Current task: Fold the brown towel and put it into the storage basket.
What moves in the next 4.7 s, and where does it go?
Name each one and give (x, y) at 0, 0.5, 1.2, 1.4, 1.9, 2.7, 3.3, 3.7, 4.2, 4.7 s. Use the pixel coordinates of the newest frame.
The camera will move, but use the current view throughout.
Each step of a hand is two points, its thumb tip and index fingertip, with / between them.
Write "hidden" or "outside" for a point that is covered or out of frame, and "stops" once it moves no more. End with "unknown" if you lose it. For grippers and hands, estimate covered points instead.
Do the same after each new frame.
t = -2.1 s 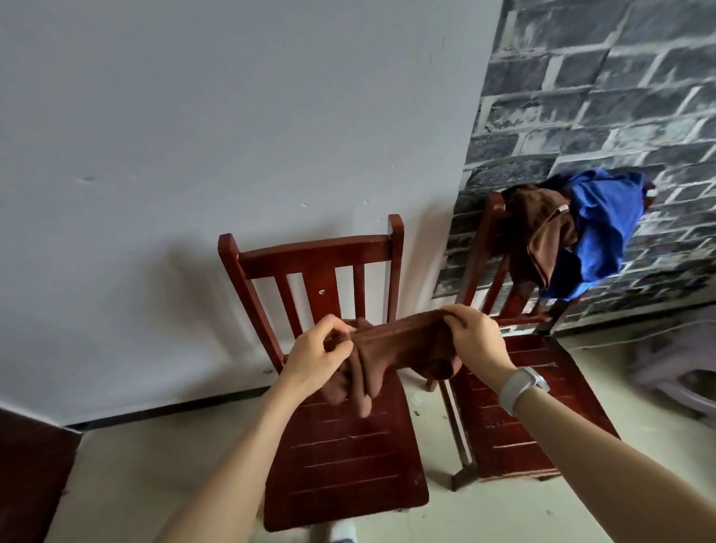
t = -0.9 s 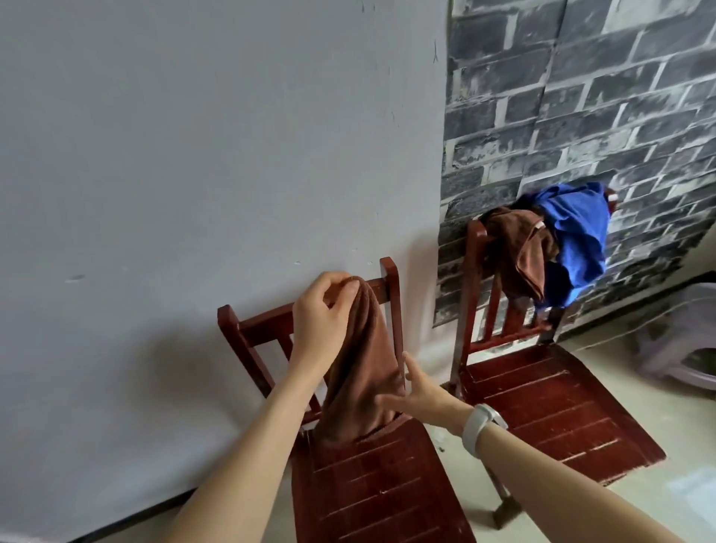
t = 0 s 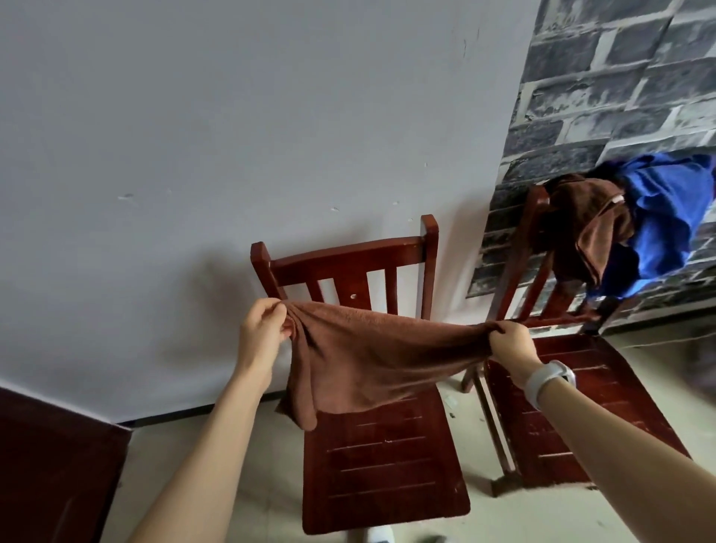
brown towel: (375, 358) (400, 361) (401, 431) (387, 447) (375, 434) (379, 422) (383, 428) (379, 427) (378, 412) (383, 426)
left hand: (281, 305)/(289, 305) (301, 339)/(299, 324) (314, 426)/(313, 420) (304, 441)/(301, 444) (301, 404)/(300, 404) (330, 479)/(317, 480) (337, 507)/(330, 507) (331, 490)/(328, 489) (311, 427)/(312, 423) (336, 509)/(335, 515)
right hand: (492, 340)/(477, 335) (511, 310)/(502, 319) (492, 413)/(487, 412) (495, 416)/(486, 416) (449, 387)/(453, 390) (435, 473)/(448, 469) (447, 496)/(453, 493) (446, 468)/(449, 468) (446, 394)/(442, 397) (462, 476)/(459, 479)

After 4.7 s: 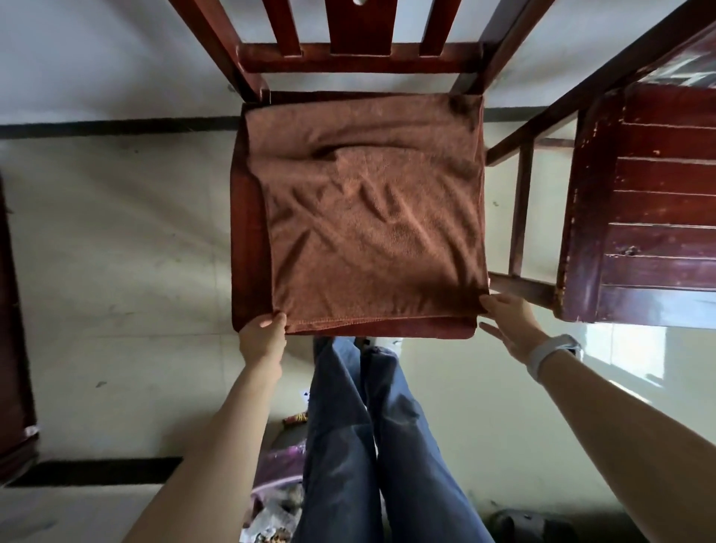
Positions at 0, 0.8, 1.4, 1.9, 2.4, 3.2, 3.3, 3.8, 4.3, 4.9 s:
brown towel: (373, 210) (377, 209) (375, 201) (410, 142) (541, 285) (385, 358) (369, 289) (369, 238) stops
left hand: (282, 314)/(283, 316) (283, 326)/(280, 325) (243, 289)/(232, 292) (61, 157)/(34, 79) (28, 203)/(26, 177) (154, 244)/(152, 232) (181, 199)/(180, 193) (263, 127)/(258, 122) (249, 117)/(238, 108) (269, 123)/(267, 119)
right hand: (478, 296)/(475, 302) (496, 298)/(490, 304) (538, 277)/(527, 274) outside outside (629, 233)/(597, 220) (578, 190)/(558, 186) (492, 120)/(488, 120) (498, 120)/(505, 112) (451, 124)/(455, 113)

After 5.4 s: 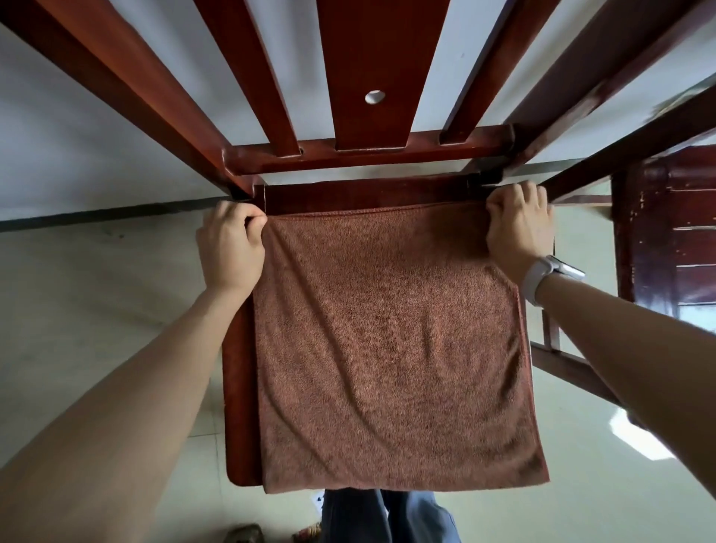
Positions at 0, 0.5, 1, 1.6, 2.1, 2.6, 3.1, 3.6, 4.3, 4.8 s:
brown towel: (392, 345) (395, 341) (391, 342) (391, 342) (390, 338) (395, 372) (391, 324) (385, 288) (385, 282) (382, 279)
left hand: (255, 215)/(258, 216) (260, 205)/(244, 203) (344, 323)/(338, 282) (300, 402)/(266, 363) (288, 482)/(278, 473) (252, 522)/(237, 521) (228, 354)/(227, 327) (226, 233)/(229, 227) (254, 222)/(248, 203) (328, 269)/(308, 222)
right hand: (497, 201)/(498, 196) (507, 182)/(516, 178) (422, 319)/(414, 278) (511, 369)/(527, 326) (536, 464)/(527, 466) (568, 493)/(577, 482) (559, 339)/(545, 315) (548, 210)/(538, 205) (490, 215)/(489, 192) (447, 240)/(447, 201)

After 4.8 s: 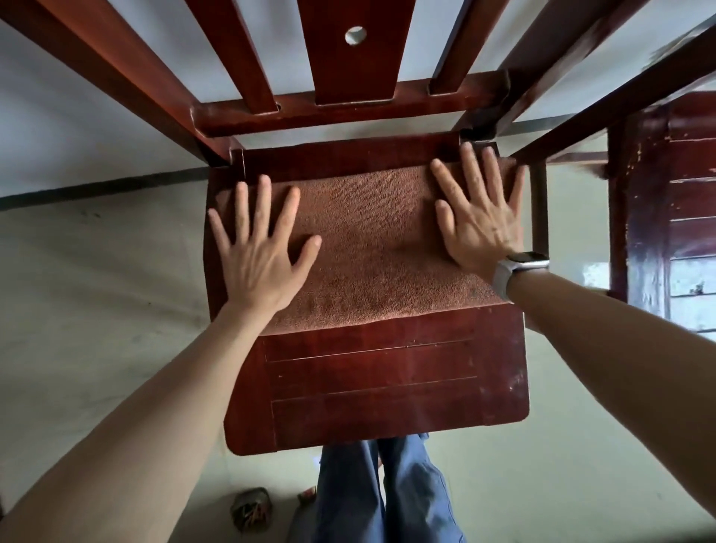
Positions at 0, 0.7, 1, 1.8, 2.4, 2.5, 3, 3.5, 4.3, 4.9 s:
brown towel: (371, 246) (371, 246) (374, 243) (310, 250) (310, 259) (304, 261) (288, 265) (284, 260) (298, 252) (298, 252)
left hand: (316, 238)/(293, 189) (312, 279)/(290, 232) (326, 298)/(308, 256) (254, 303)/(269, 294) (260, 300)/(254, 289) (252, 300)/(250, 281) (229, 314)/(236, 300) (223, 307)/(229, 309) (292, 280)/(265, 244) (283, 276)/(262, 232)
right hand: (438, 202)/(438, 161) (514, 235)/(521, 215) (507, 238)/(502, 248) (331, 254)/(333, 238) (280, 197)/(254, 174) (261, 192)/(244, 171) (240, 187)/(245, 177) (210, 187)/(219, 172) (313, 250)/(307, 207) (344, 326)/(346, 264)

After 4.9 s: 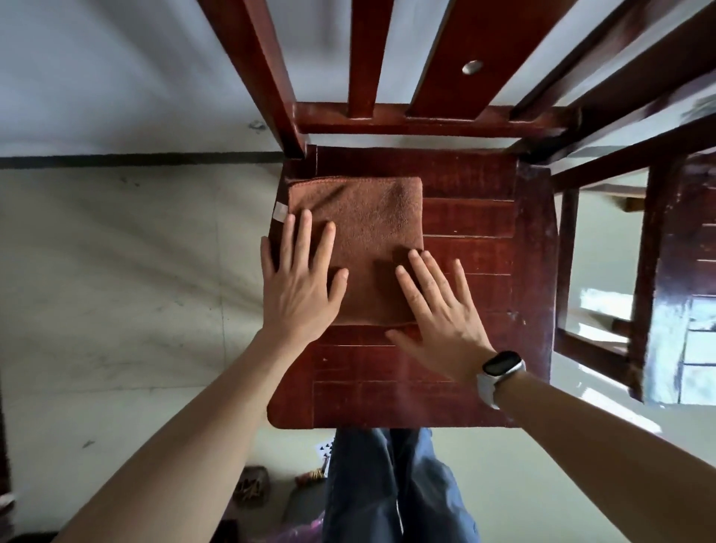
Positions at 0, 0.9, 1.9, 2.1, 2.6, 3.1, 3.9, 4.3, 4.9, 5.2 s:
brown towel: (358, 249) (358, 249) (358, 250) (403, 273) (405, 275) (575, 401) outside outside outside outside
left hand: (342, 267)/(326, 224) (377, 279)/(371, 231) (355, 196)/(355, 163) (352, 222)/(340, 200) (370, 225)/(356, 220) (535, 325)/(500, 279) unknown
right hand: (391, 320)/(401, 264) (423, 319)/(427, 298) (400, 304)/(421, 306) (476, 282)/(493, 273) (461, 282)/(453, 290) (682, 402)/(665, 378) outside unknown

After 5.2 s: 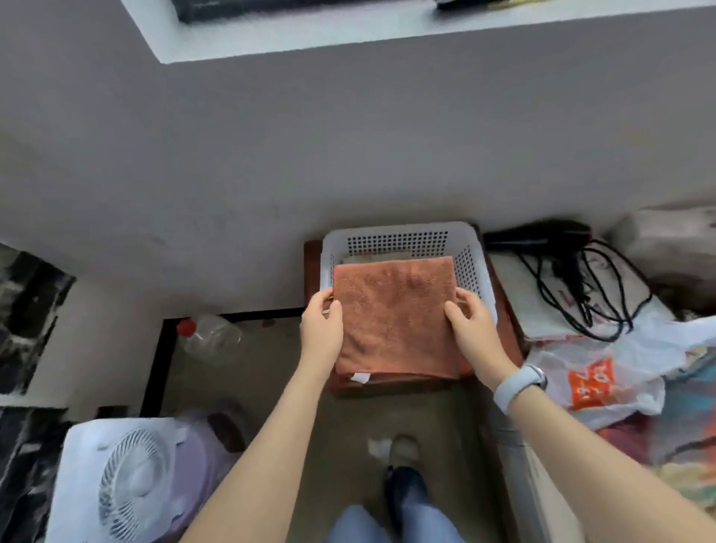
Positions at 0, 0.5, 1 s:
brown towel: (397, 319) (378, 283) (382, 283)
left hand: (334, 300)/(334, 286) (339, 269)/(328, 255) (376, 280)/(364, 265)
right hand: (448, 298)/(444, 285) (416, 272)/(417, 266) (406, 271)/(403, 250)

